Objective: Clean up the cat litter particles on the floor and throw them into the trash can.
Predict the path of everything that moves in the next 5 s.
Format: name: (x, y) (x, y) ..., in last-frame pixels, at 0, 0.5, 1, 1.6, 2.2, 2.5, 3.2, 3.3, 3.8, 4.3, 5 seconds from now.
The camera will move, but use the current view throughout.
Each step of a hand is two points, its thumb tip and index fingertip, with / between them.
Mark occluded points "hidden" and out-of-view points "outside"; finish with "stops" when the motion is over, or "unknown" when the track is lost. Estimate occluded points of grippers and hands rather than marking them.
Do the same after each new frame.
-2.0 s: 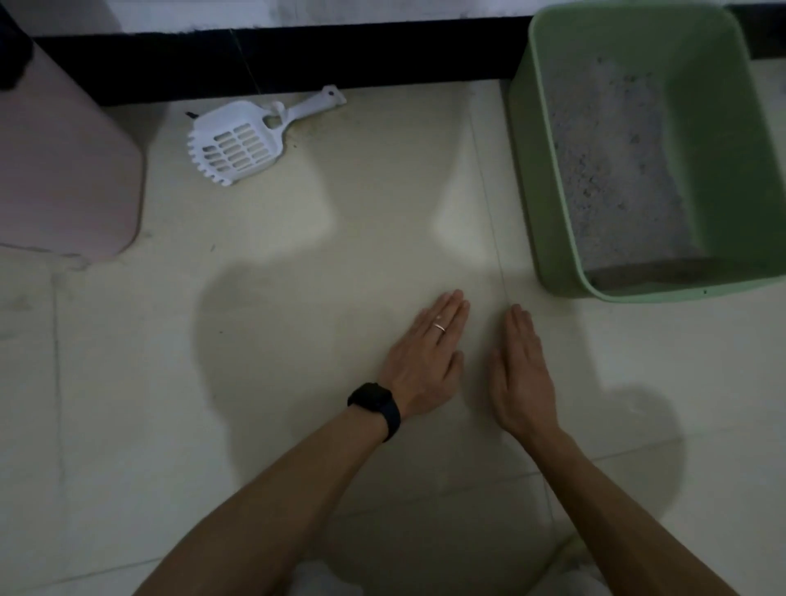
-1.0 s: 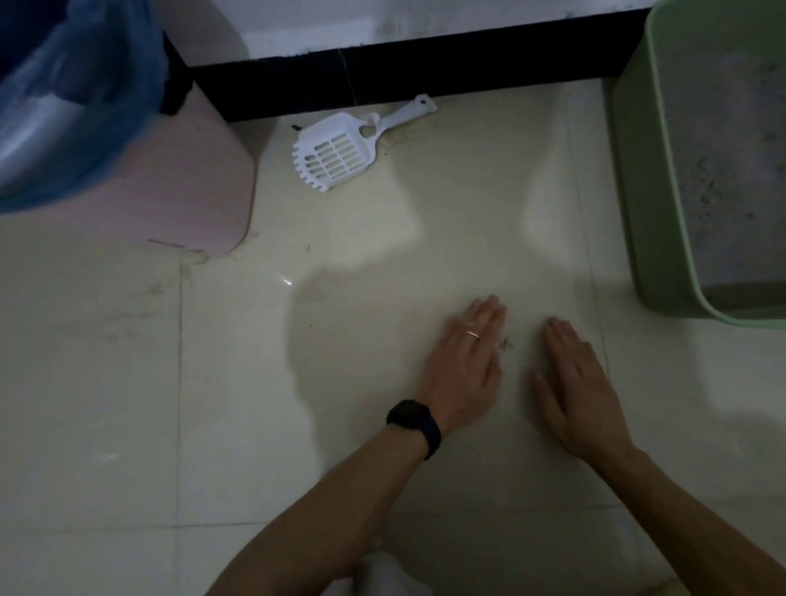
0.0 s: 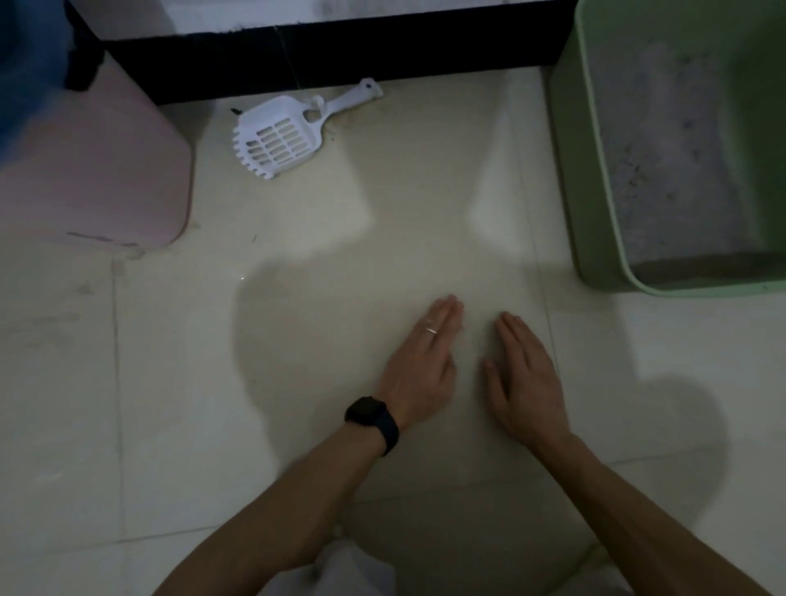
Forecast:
pink trash can with blue liner: (76, 135) (76, 135) (76, 135) (76, 135) (76, 135) (76, 135) outside outside outside outside outside
left hand: (446, 353)/(453, 305) (436, 340)/(437, 313) (445, 326)/(446, 324) (437, 328)/(435, 331) (367, 226)/(369, 232) outside outside outside outside (367, 301)/(371, 247) (444, 337)/(440, 337)
right hand: (489, 359)/(502, 320) (445, 348)/(459, 314) (454, 336)/(456, 323) (462, 339)/(465, 335) (411, 241)/(410, 253) outside outside outside/(0, 33) (45, 118)/(48, 85) (457, 260)/(457, 228) (458, 342)/(456, 329)

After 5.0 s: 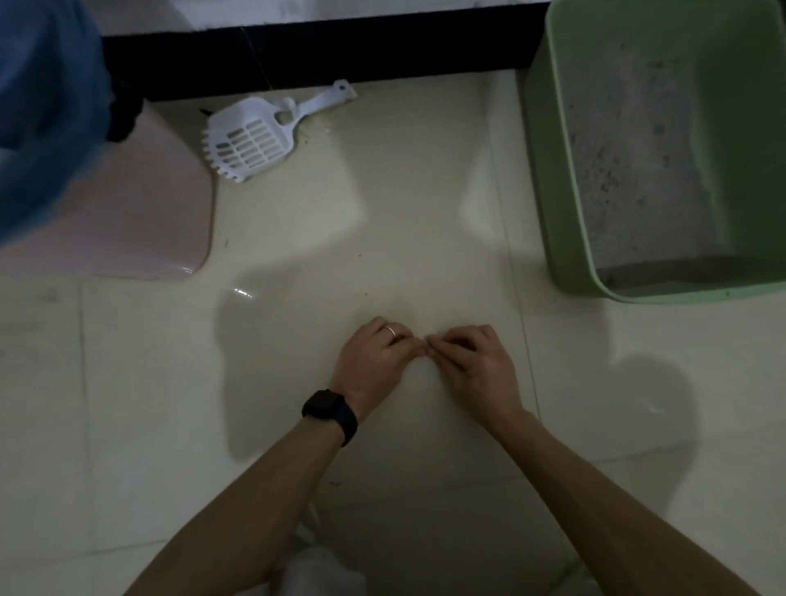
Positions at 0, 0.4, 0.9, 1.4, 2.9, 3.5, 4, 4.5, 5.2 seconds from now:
left hand: (419, 342)/(416, 342) (422, 338)/(408, 340) (179, 16)/(188, 38) outside (302, 299)/(305, 300) (331, 304)/(327, 309) (269, 227)/(270, 232) outside (402, 311)/(405, 281)
right hand: (434, 347)/(432, 334) (436, 344)/(442, 345) (273, 74)/(274, 85) outside (364, 253)/(370, 256) (362, 258)/(364, 255) (380, 232)/(383, 243) outside (440, 320)/(440, 302)

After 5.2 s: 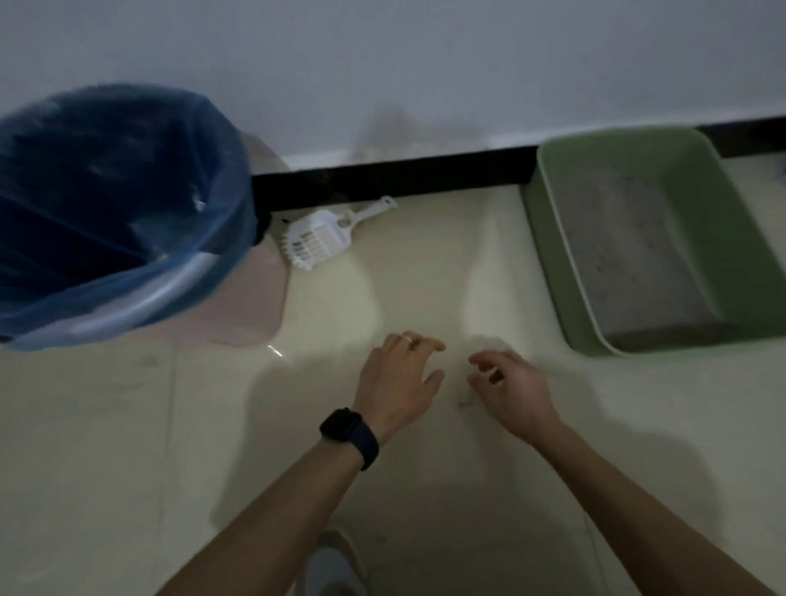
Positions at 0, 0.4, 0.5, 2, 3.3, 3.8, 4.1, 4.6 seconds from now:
left hand: (442, 366)/(442, 342) (459, 403)/(455, 396) (461, 401)/(455, 397) (323, 182)/(324, 190) (438, 406)/(442, 377) (441, 419)/(443, 387) (449, 406)/(449, 392) (453, 391)/(449, 389)
right hand: (472, 376)/(471, 361) (478, 408)/(477, 395) (478, 408)/(475, 396) (368, 193)/(366, 205) (503, 420)/(508, 396) (474, 447)/(493, 406) (473, 423)/(480, 390) (464, 395)/(465, 390)

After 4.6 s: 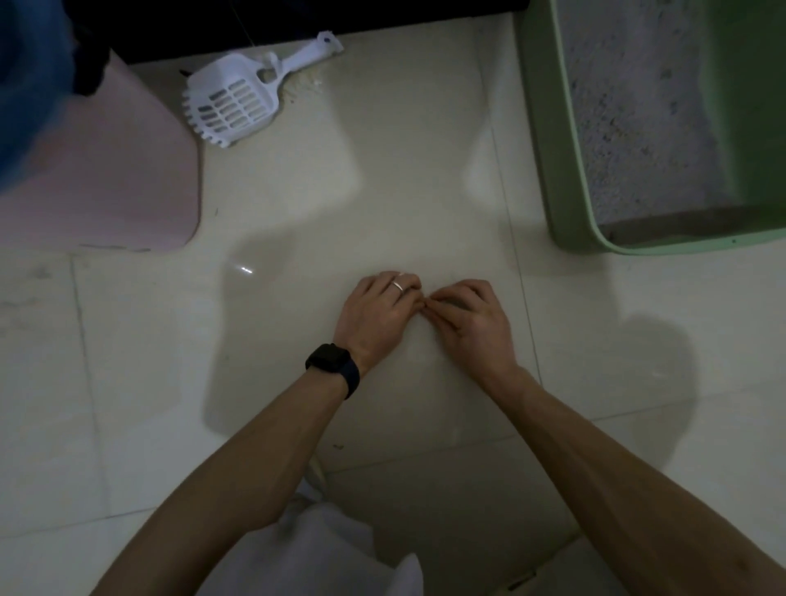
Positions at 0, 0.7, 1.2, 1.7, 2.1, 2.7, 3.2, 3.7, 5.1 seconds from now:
left hand: (416, 298)/(412, 296) (407, 299)/(403, 295) (344, 199)/(345, 208) outside outside (397, 345)/(400, 303) (411, 314)/(412, 305) (411, 297)/(411, 292) outside
right hand: (428, 303)/(430, 296) (432, 306)/(429, 301) (414, 197)/(407, 207) outside outside (433, 361)/(444, 316) (432, 324)/(434, 299) (429, 303)/(431, 300) outside

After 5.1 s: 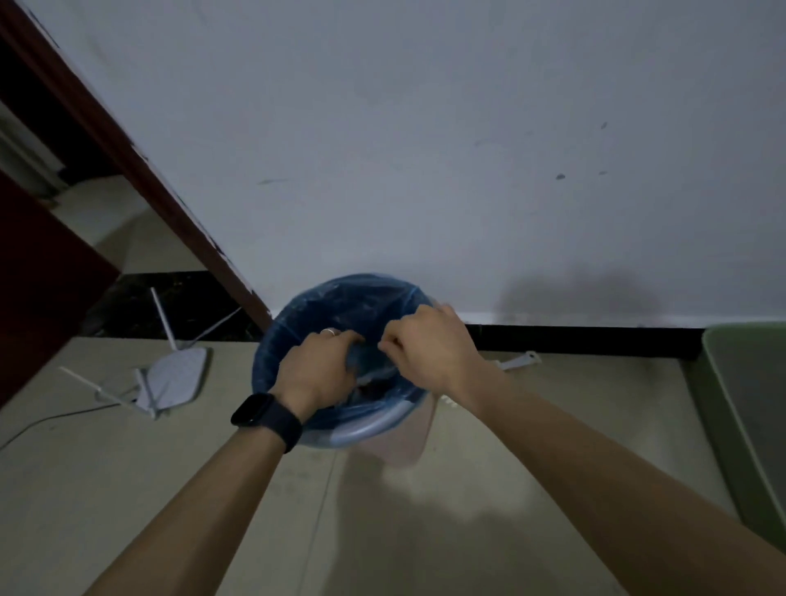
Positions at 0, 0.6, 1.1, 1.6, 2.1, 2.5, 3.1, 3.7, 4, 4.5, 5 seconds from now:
cat litter particles: hidden (613, 589) outside outside outside hidden hidden hidden hidden hidden outside
left hand: (356, 364)/(362, 343) outside/(570, 573) outside/(594, 584) outside/(596, 591) (604, 594)/(590, 589) (563, 474)/(550, 472) (342, 383)/(351, 369) (578, 543)/(587, 501) outside/(590, 586) outside/(598, 592) (590, 586)/(587, 586)
right hand: (389, 337)/(383, 332) outside/(655, 576) outside/(624, 579) outside outside (636, 495)/(632, 504) (390, 363)/(370, 332) (644, 560)/(641, 537) outside outside/(619, 592) outside

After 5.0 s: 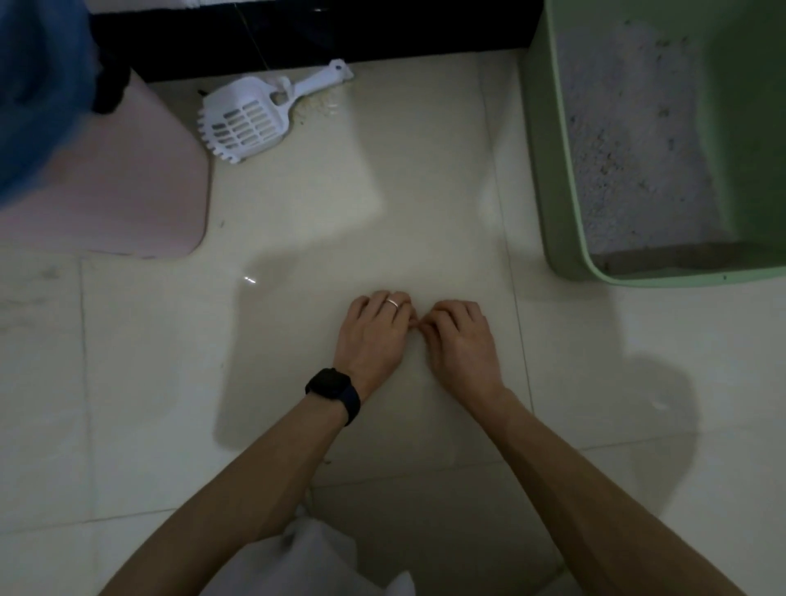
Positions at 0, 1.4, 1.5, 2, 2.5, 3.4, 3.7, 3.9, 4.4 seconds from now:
left hand: (404, 316)/(402, 317) (249, 147)/(262, 90) (356, 260)/(374, 215) (412, 344)/(416, 314) (416, 317)/(407, 324) outside outside (104, 59)/outside (398, 367)/(407, 333)
right hand: (427, 320)/(431, 323) (354, 141)/(362, 129) (424, 238)/(423, 221) (441, 356)/(447, 317) (446, 336)/(449, 337) outside outside (273, 78)/(266, 53) (450, 355)/(445, 323)

